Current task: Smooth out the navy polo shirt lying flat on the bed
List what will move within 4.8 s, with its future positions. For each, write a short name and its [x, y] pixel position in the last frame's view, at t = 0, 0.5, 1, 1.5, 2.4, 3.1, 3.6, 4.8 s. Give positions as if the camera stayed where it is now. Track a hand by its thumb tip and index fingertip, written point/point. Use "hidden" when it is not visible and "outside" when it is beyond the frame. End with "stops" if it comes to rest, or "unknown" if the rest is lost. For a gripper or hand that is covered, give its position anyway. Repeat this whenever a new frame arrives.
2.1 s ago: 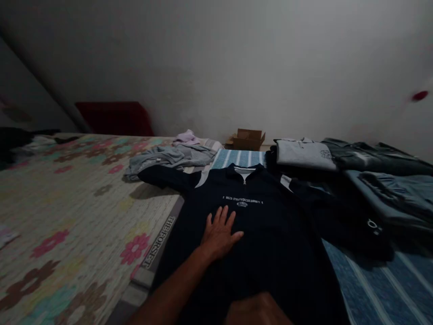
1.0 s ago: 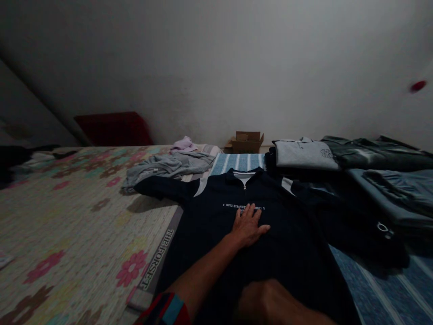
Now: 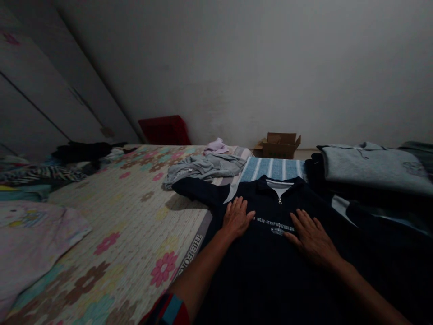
navy polo shirt: [276, 250] [274, 245] [275, 236] [276, 233] [274, 235] [276, 239] [274, 242] [272, 238]
left hand: [254, 212]/[246, 202] [243, 211]/[239, 202] [299, 201]/[305, 199] [301, 197]/[308, 195] [316, 205]/[317, 198] [324, 213]/[323, 200] [325, 213]/[321, 202] [254, 183]/[251, 182]
right hand: [285, 234]/[291, 216] [282, 228]/[288, 211] [287, 229]/[287, 207] [313, 212]/[304, 215] [349, 190]/[347, 192] [334, 197]/[334, 197] [321, 221]/[327, 207] [318, 224]/[323, 209]

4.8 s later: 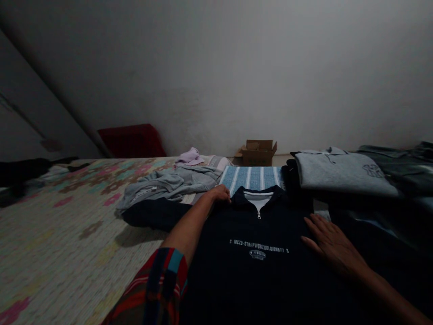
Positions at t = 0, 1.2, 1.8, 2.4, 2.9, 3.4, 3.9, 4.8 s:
left hand: [233, 199]/[231, 198] [232, 194]/[228, 196] [230, 193]/[230, 192] [231, 192]/[229, 192] [225, 197]/[220, 201] [222, 197]/[219, 198] [223, 199]/[221, 196] [222, 196]/[218, 201]
right hand: [302, 239]/[305, 221] [303, 238]/[304, 221] [259, 194]/[254, 190] [249, 191]/[248, 190] [249, 189]/[248, 191] [250, 188]/[247, 187] [250, 188]/[247, 187] [238, 203]/[237, 204]

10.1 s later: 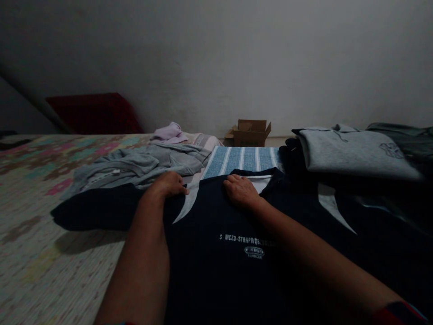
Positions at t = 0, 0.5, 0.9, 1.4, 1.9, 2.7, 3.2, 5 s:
left hand: [187, 192]/[182, 192] [184, 191]/[183, 186] [182, 188]/[184, 185] [183, 191]/[187, 186] [184, 190]/[187, 187] [191, 184]/[189, 187] [189, 183]/[187, 180] [213, 191]/[215, 190]

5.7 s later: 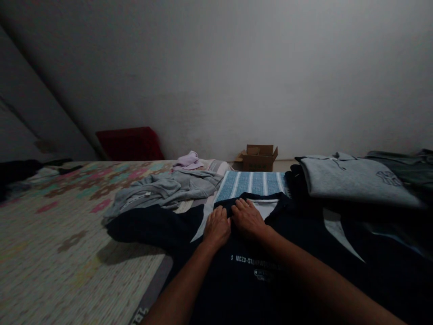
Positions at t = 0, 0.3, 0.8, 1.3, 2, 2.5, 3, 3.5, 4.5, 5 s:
navy polo shirt: [262, 279] [262, 277] [258, 278] [258, 277] [261, 277] [262, 284] [266, 304] [268, 316] outside outside
left hand: [228, 218]/[226, 210] [228, 218]/[225, 210] [235, 221]/[229, 210] [241, 225]/[232, 213] [249, 238]/[238, 222] [255, 249]/[243, 228] [255, 260]/[248, 240] [252, 278]/[249, 252] [250, 293]/[250, 265] [250, 291]/[251, 264]
right hand: [233, 215]/[232, 211] [233, 218]/[233, 213] [245, 241]/[241, 227] [247, 260]/[249, 235] [263, 270]/[270, 239] [279, 270]/[285, 240] [300, 276]/[307, 247] [326, 286]/[329, 258] outside/[340, 298] outside/[363, 315]

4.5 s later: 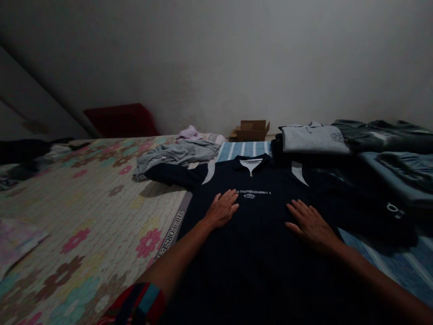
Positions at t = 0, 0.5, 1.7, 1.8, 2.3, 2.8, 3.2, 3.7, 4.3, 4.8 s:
left hand: [237, 206]/[238, 196] [237, 205]/[238, 195] [230, 207]/[232, 197] [217, 204]/[218, 197] [195, 204]/[191, 211] [200, 208]/[193, 214] [194, 209]/[193, 207] [199, 221]/[203, 214] [188, 217]/[190, 213] [179, 213]/[169, 221]
right hand: [287, 222]/[288, 205] [295, 229]/[298, 210] [235, 208]/[235, 198] stops

